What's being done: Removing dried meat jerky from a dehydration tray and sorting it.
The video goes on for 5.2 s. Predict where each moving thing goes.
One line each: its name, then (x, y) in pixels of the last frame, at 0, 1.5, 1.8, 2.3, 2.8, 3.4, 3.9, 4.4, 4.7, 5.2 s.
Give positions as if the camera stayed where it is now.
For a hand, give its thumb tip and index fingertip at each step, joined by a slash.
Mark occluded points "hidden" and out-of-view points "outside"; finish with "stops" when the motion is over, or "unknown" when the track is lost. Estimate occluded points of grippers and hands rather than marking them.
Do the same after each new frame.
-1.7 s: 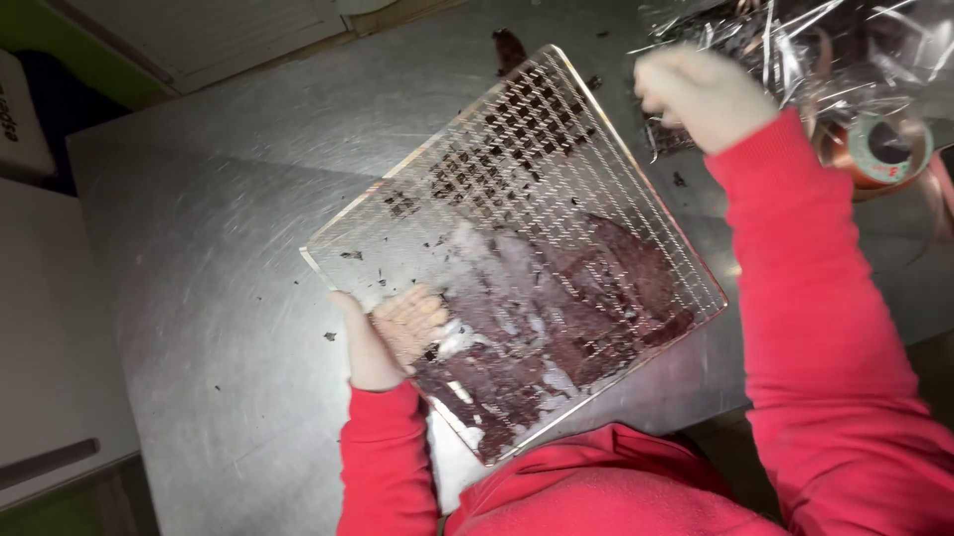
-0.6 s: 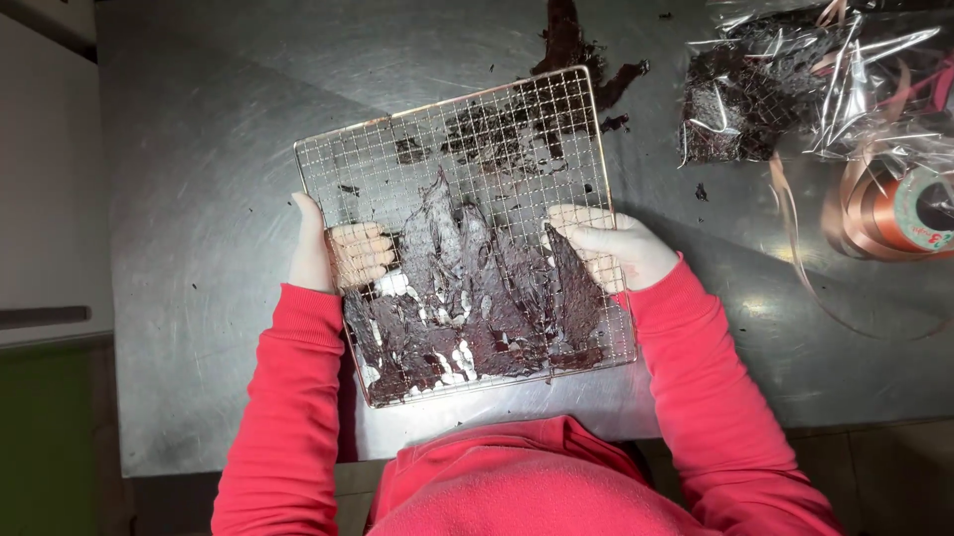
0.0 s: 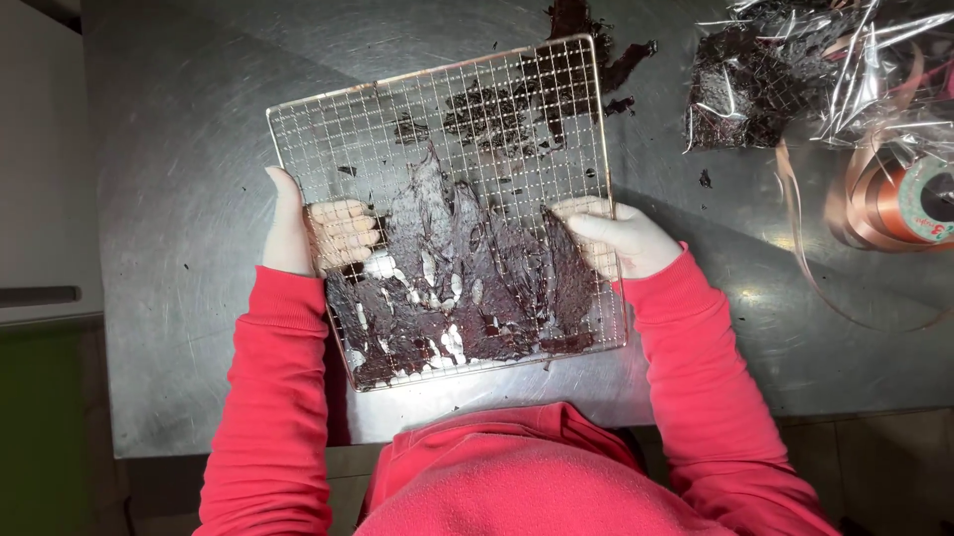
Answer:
square wire mesh tray: (450, 211) (460, 222) (461, 226) (443, 213) (444, 212) (436, 205) (439, 207) (413, 179) (410, 178) (406, 186)
large tapered jerky slice: (571, 278) (567, 279) (566, 280) (555, 254) (554, 252) (543, 250) (546, 251) (534, 201) (529, 205) (524, 210)
small jerky strip: (568, 342) (570, 346) (571, 352) (565, 324) (566, 323) (555, 324) (557, 327) (561, 275) (557, 277) (551, 280)
narrow dark jerky piece: (349, 320) (351, 321) (351, 324) (343, 313) (342, 313) (331, 312) (333, 313) (331, 299) (328, 299) (327, 306)
left hand: (275, 173)/(363, 212) (275, 171)/(361, 207) (272, 170)/(357, 204) (257, 164)/(343, 195) (259, 162)/(344, 190) (239, 158)/(329, 186) (239, 164)/(329, 191) (214, 155)/(311, 177) (215, 158)/(310, 179) (214, 164)/(309, 188)
right hand: (576, 221)/(559, 211) (579, 219)/(579, 218) (580, 226)/(571, 219) (580, 216)/(572, 216) (578, 211)/(571, 213) (573, 226)/(573, 232) (576, 217)/(574, 233) (589, 220)/(587, 231) (580, 219)/(579, 230) (584, 207)/(570, 214)

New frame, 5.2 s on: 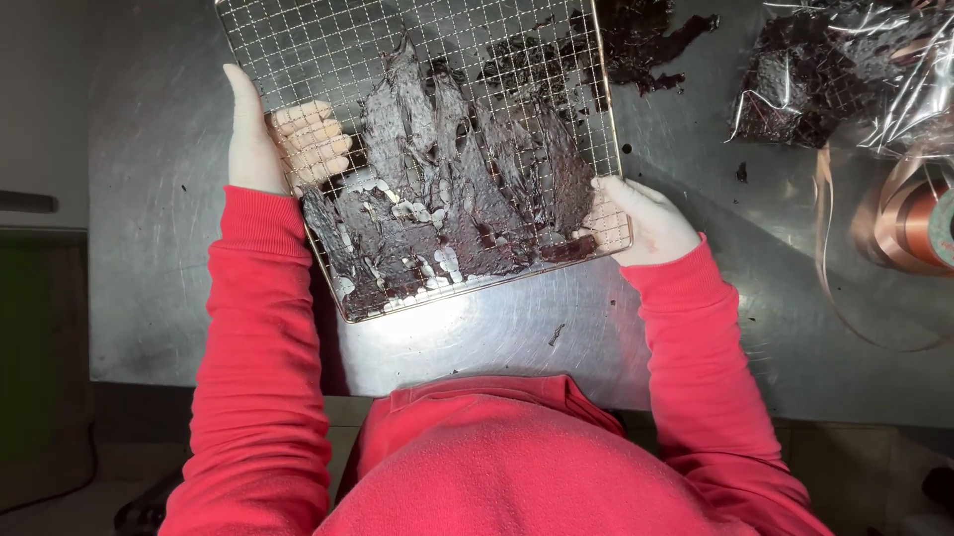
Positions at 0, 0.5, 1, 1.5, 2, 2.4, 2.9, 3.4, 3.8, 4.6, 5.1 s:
square wire mesh tray: (429, 125) (432, 126) (417, 111) (331, 106) (374, 108) (496, 164) (497, 232) (502, 222) (497, 223) (501, 226) (479, 227)
large tapered jerky slice: (562, 168) (568, 170) (562, 132) (625, 0) outside stops
small jerky strip: (568, 249) (569, 248) (561, 223) (512, 189) (548, 112) (668, 121) (649, 135) (646, 129) (644, 138) (640, 146) (620, 128)
narrow dark jerky piece: (329, 244) (332, 239) (337, 243) (292, 260) (359, 269) (505, 314) (571, 371) (554, 354) (554, 360) (557, 363) (549, 348)
left hand: (218, 65)/(320, 112) (232, 69)/(326, 111) (212, 85)/(312, 118) (114, 127)/(235, 138) (178, 192)/(272, 171) (264, 244)/(349, 224) (508, 44)/outside (661, 61)/(642, 69) (666, 68)/(646, 77) (664, 70)/(646, 78) (630, 60)/(608, 74)
right hand: (614, 177)/(597, 183) (610, 172)/(606, 189) (559, 182)/(589, 139) (648, 15)/(660, 9) (590, 125)/(562, 105) (690, 126)/(675, 98) (671, 131)/(652, 105) (674, 129)/(648, 107) (676, 124)/(645, 113) (677, 122)/(640, 126) (609, 146)/(636, 95)

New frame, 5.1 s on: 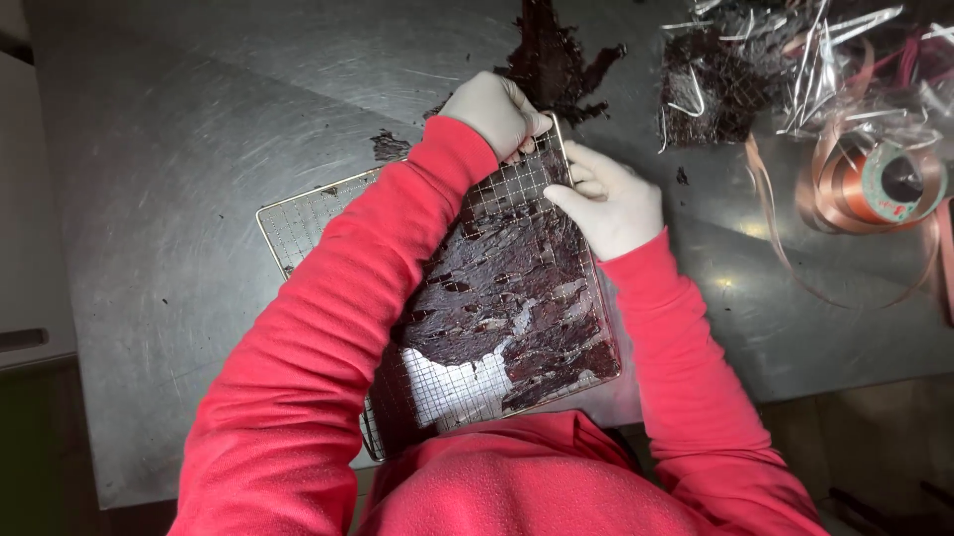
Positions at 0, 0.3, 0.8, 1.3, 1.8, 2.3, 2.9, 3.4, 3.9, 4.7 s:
square wire mesh tray: (453, 289) (441, 289) (431, 290) (459, 247) (468, 296) (467, 298) (465, 303) (464, 304) (465, 312) (461, 314)
small jerky strip: (557, 176) (539, 171) (591, 106) hidden hidden hidden hidden hidden hidden hidden
narrow dark jerky piece: (543, 389) (535, 388) (542, 375) (586, 220) (595, 244) (594, 246) (591, 253) (589, 257) (592, 267) (587, 268)
left hand: (550, 118)/(535, 133) (531, 120)/(515, 133) (475, 96)/(468, 110) (292, 73)/(310, 88) (311, 173)/(331, 184) (310, 184)/(327, 195) (310, 198)/(328, 208) (526, 140)/(510, 113) (568, 166)/(568, 167) (556, 163)/(551, 175)
right hand: (552, 194)/(565, 145) (531, 189)/(549, 152) (591, 86)/(601, 61) (666, 144)/(620, 154) (635, 157)/(619, 148) (621, 175)/(604, 167) (605, 189)/(585, 185) (607, 177)/(583, 174) (611, 173)/(587, 162) (610, 176)/(584, 180)

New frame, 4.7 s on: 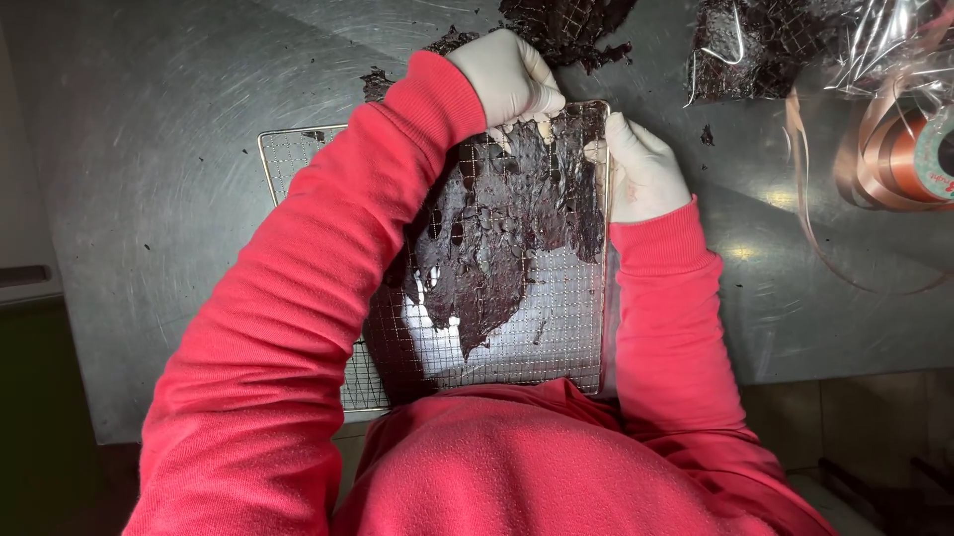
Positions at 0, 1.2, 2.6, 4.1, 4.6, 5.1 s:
left hand: (562, 99)/(556, 114) (542, 97)/(537, 107) (532, 97)/(521, 110) (542, 102)/(535, 114) stops
right hand: (621, 116)/(592, 121) (598, 148)/(583, 159) (577, 166)/(550, 167) (576, 151)/(550, 146) (582, 148)/(551, 143) (604, 140)/(567, 141)

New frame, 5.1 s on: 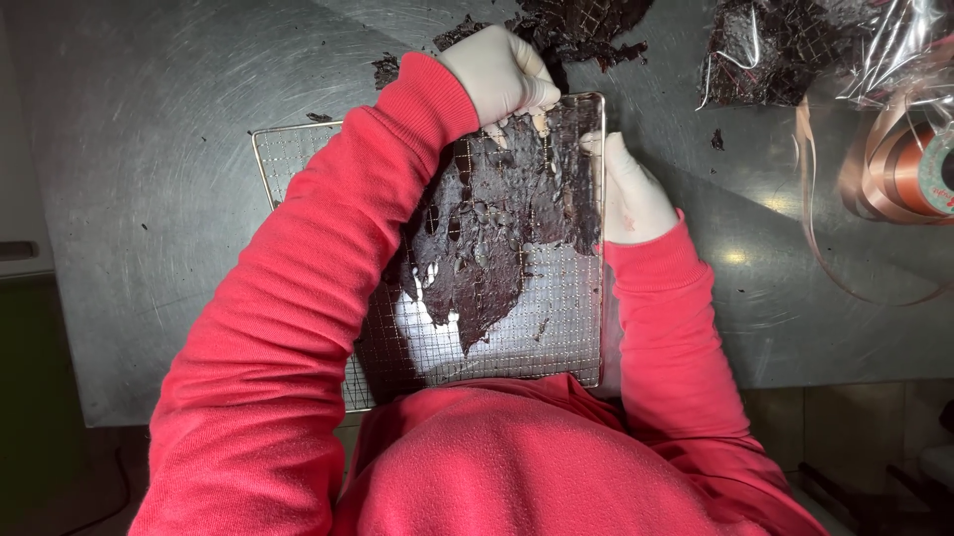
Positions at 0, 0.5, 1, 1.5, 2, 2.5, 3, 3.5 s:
narrow dark jerky piece: (586, 210) (577, 197) (552, 210) (546, 211) (543, 212) (576, 200) (612, 181) hidden
left hand: (558, 93)/(551, 103) (515, 117)/(552, 105) (525, 132)/(553, 126) (533, 120)/(544, 98) (532, 131)/(546, 119) (533, 135)/(540, 129) (526, 131)/(518, 102) (521, 133)/(519, 105)
right hand: (620, 138)/(581, 136) (605, 155)/(601, 111) (557, 182)/(573, 153) (544, 149)/(596, 111) (532, 161)/(577, 136) (555, 148)/(571, 136) (617, 120)/(641, 99) outside

